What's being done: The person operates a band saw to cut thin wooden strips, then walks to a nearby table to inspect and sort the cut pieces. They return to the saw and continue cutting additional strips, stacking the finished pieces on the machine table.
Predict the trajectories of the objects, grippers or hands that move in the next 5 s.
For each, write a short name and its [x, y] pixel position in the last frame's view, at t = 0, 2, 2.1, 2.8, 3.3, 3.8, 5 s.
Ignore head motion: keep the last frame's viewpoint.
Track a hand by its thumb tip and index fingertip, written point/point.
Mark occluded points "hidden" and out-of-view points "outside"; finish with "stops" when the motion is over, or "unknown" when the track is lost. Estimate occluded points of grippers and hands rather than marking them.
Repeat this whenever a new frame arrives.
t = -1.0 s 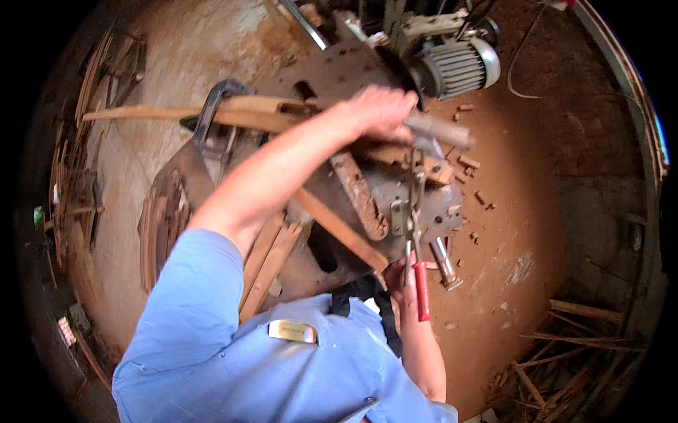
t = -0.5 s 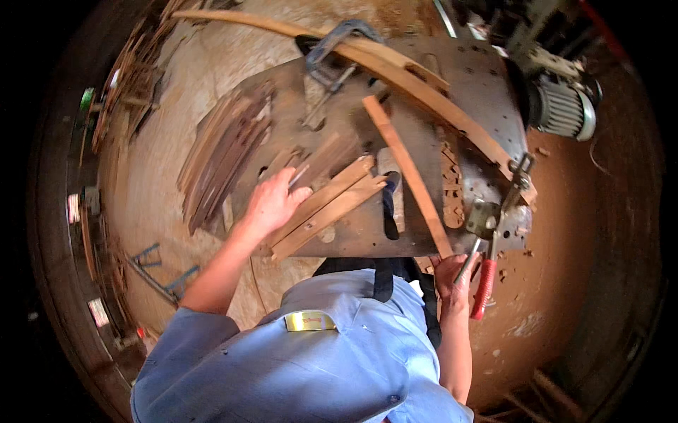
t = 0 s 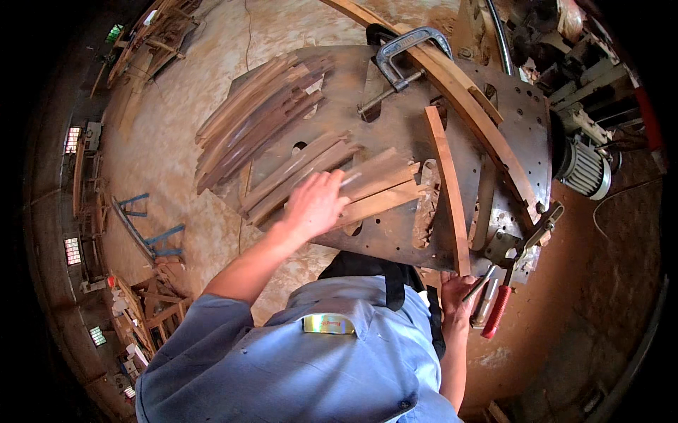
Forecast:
dark curved wooden strip: hidden [512, 171] [510, 171] [530, 184] [524, 186] [530, 184] [529, 174]
metal sliding saw table with clamped wooden jig: [418, 164] [418, 164] [418, 164] [418, 164] [418, 164] [420, 155] [440, 146]
left hand: [342, 198]/[333, 172] [501, 171]/[514, 163] [499, 168]/[514, 162] [523, 191]/[538, 182] [525, 179]/[526, 178] [504, 186]/[530, 174] [501, 174]/[529, 165]
right hand: [488, 275]/[472, 278] [475, 275]/[463, 281] [474, 275]/[463, 280] [481, 274]/[468, 282] [484, 270]/[473, 275] [459, 270]/[448, 257] [476, 257]/[457, 241]

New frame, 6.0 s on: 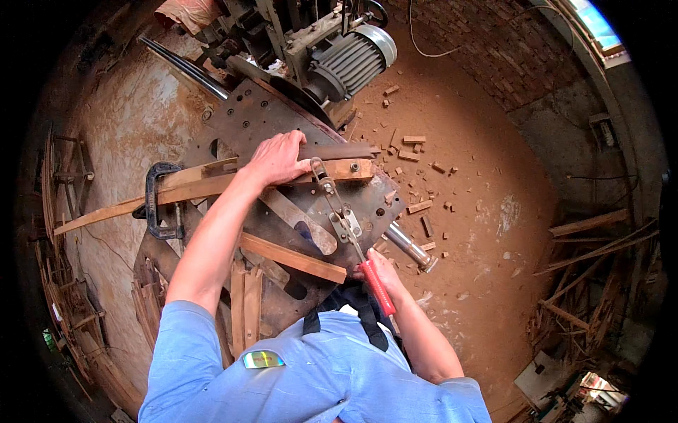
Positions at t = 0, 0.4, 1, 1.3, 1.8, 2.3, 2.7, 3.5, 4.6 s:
dark curved wooden strip: [311, 151] [239, 65] [301, 127] [318, 151] [313, 158] [321, 158] [313, 155] [304, 146] [307, 155]
metal sliding saw table with clamped wooden jig: [265, 211] [261, 219] [261, 219] [261, 219] [261, 219] [261, 219] [266, 212] [260, 196] [274, 217]
left hand: [311, 161]/[297, 142] [264, 64]/[258, 53] [299, 127]/[310, 129] [312, 153]/[309, 136] [315, 168]/[299, 148] [317, 186]/[310, 152] [307, 182]/[306, 150] [296, 172]/[303, 144] [325, 161]/[304, 142]
right hand: [371, 247]/[359, 256] [421, 210]/[416, 205] [407, 135]/[401, 134] [406, 136]/[400, 141] [395, 151]/[396, 147] [400, 160]/[405, 152] [391, 242]/[382, 249] [360, 233]/[342, 238] [376, 246]/[369, 261]

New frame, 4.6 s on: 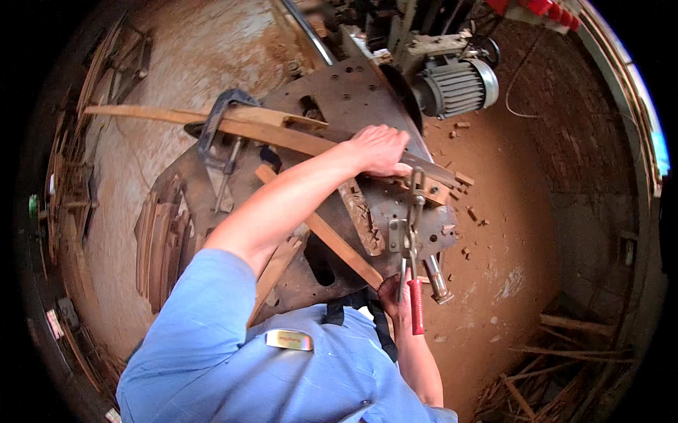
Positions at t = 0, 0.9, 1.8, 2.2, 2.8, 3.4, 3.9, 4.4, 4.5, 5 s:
dark curved wooden strip: [392, 154] [210, 279] hidden hidden hidden hidden hidden hidden hidden hidden
dark curved wooden strip: hidden hidden [165, 198] [378, 147] [395, 155] [398, 157] [395, 154] stops
metal sliding saw table with clamped wooden jig: [319, 189] [319, 189] [319, 189] [319, 189] [319, 189] [311, 189] [311, 180] [313, 171] [314, 170] [316, 180]
left hand: [407, 169]/[394, 141] [214, 288]/[196, 278] [166, 220]/[153, 203] [380, 163]/[387, 142] [390, 152]/[393, 150] [377, 181]/[393, 150] [372, 174]/[391, 146] [370, 169]/[389, 141] [370, 167]/[389, 140] [377, 174]/[389, 142]
right hand: [410, 264]/[398, 274] [425, 264]/[405, 266] [420, 264]/[407, 275] [414, 261]/[403, 270] [412, 256]/[400, 260] [405, 262]/[380, 258] [399, 255]/[378, 256] [392, 248]/[378, 246] stops

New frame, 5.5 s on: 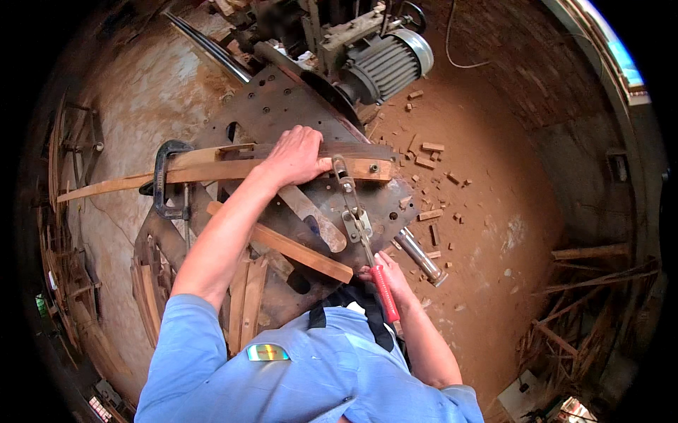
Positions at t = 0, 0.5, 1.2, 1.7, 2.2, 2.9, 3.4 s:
dark curved wooden strip: [323, 150] [295, 54] [330, 137] [342, 151] [333, 152] [329, 147] [328, 145]
left hand: [334, 165]/[317, 141] [316, 68]/[292, 47] [319, 134]/[330, 144] [340, 158]/[338, 146] [335, 181]/[327, 143] [322, 173]/[327, 143] [318, 172]/[324, 139]
right hand: [376, 253]/[370, 251] [427, 225]/[429, 211] [423, 144]/[419, 143] [422, 156]/[421, 153] [408, 156]/[411, 149] [393, 244]/[383, 251] [369, 234]/[352, 241]

